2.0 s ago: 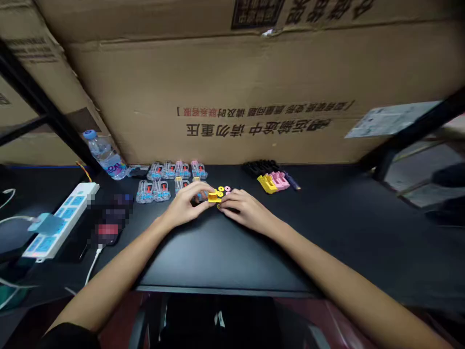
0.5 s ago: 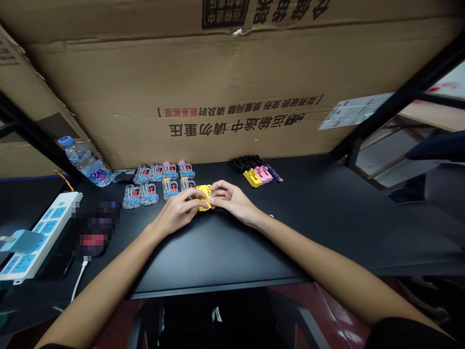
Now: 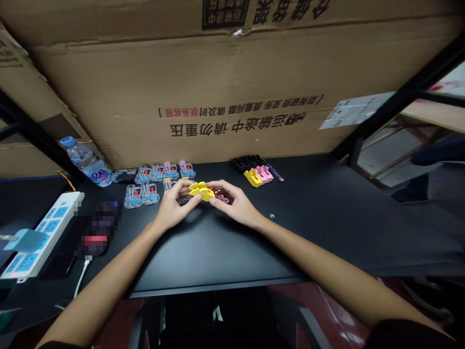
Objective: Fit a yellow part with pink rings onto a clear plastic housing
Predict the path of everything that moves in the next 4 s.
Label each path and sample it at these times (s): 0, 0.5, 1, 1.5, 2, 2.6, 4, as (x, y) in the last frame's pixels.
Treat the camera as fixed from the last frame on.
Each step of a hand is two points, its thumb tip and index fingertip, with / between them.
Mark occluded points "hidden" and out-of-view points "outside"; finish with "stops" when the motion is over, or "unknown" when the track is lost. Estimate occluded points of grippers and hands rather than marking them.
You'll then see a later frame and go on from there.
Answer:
yellow plastic part: (201, 191) (218, 186) (219, 187) (219, 186) (215, 188) (213, 195) (213, 196)
clear plastic housing with yellow button: (189, 187) (190, 191) (193, 196) (194, 197) (189, 189) (195, 189) (198, 190)
left hand: (202, 197)/(196, 188) (189, 193)/(190, 180) (198, 205)/(194, 183) (198, 207)/(201, 187) (195, 196)/(190, 174) (199, 199)/(195, 173) (201, 201)/(199, 175)
right hand: (208, 200)/(205, 188) (223, 181)/(218, 181) (224, 179)/(220, 181) (217, 184)/(219, 182) (212, 193)/(217, 189) (209, 199)/(212, 195) (209, 201)/(210, 198)

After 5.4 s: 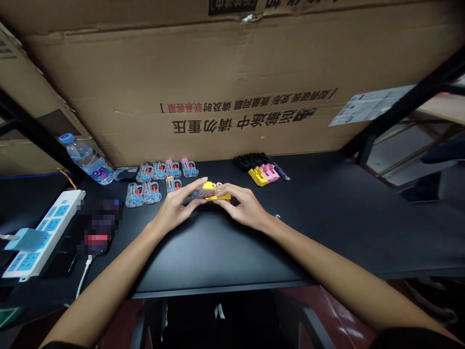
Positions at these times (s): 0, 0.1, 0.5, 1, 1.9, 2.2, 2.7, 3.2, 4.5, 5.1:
yellow plastic part: (219, 196) (219, 196) (220, 194) (222, 195) (223, 195) (221, 196) (217, 194) (222, 187) (213, 187) (212, 185)
clear plastic housing with yellow button: (204, 192) (204, 192) (203, 192) (205, 193) (207, 194) (205, 194) (197, 190) (202, 184) (204, 179) (201, 178)
left hand: (203, 202)/(205, 179) (204, 201)/(205, 178) (203, 199)/(203, 177) (203, 198)/(207, 186) (202, 199)/(207, 188) (205, 201)/(207, 188) (205, 199)/(199, 179) (189, 182)/(196, 174) (202, 189)/(194, 200) (204, 195)/(199, 201)
right hand: (215, 200)/(213, 200) (215, 201)/(213, 201) (216, 199)/(217, 187) (220, 197)/(211, 186) (219, 197)/(211, 184) (218, 200)/(211, 186) (213, 202)/(209, 182) (223, 189)/(216, 179) (215, 190)/(219, 199) (215, 190)/(220, 203)

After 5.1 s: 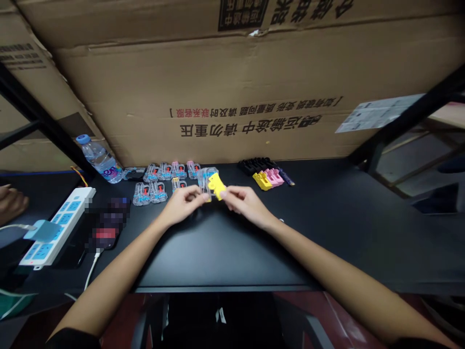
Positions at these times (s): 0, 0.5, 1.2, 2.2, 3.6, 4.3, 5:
yellow plastic part: (217, 186) (209, 183) (228, 172) stops
clear plastic housing with yellow button: (206, 179) (201, 178) (220, 170) stops
clear plastic housing with yellow button: (179, 185) (179, 185) (179, 185) (179, 185) (192, 195) (198, 195) (197, 194)
left hand: (209, 196)/(203, 202) (208, 190)/(201, 203) (210, 199)/(207, 209) (202, 196)/(200, 202) (199, 198)/(196, 180) (205, 203)/(203, 183) (205, 203)/(201, 180)
right hand: (220, 191)/(224, 204) (216, 198)/(211, 193) (229, 178)/(226, 167) (227, 183)/(224, 174) (221, 197)/(213, 194) (218, 199)/(215, 199) (226, 190)/(222, 189)

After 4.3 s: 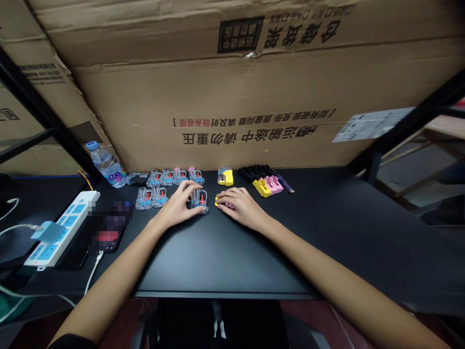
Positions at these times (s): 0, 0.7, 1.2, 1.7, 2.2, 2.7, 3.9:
yellow plastic part: (261, 188) (261, 188) (261, 188) (261, 188) (261, 188) (261, 188) (243, 185)
right hand: (218, 205)/(215, 205) (226, 196)/(222, 195) (218, 205)/(215, 205) (219, 205)/(215, 205) (221, 204)/(215, 206) (219, 205)/(215, 207) (242, 183)/(248, 191)

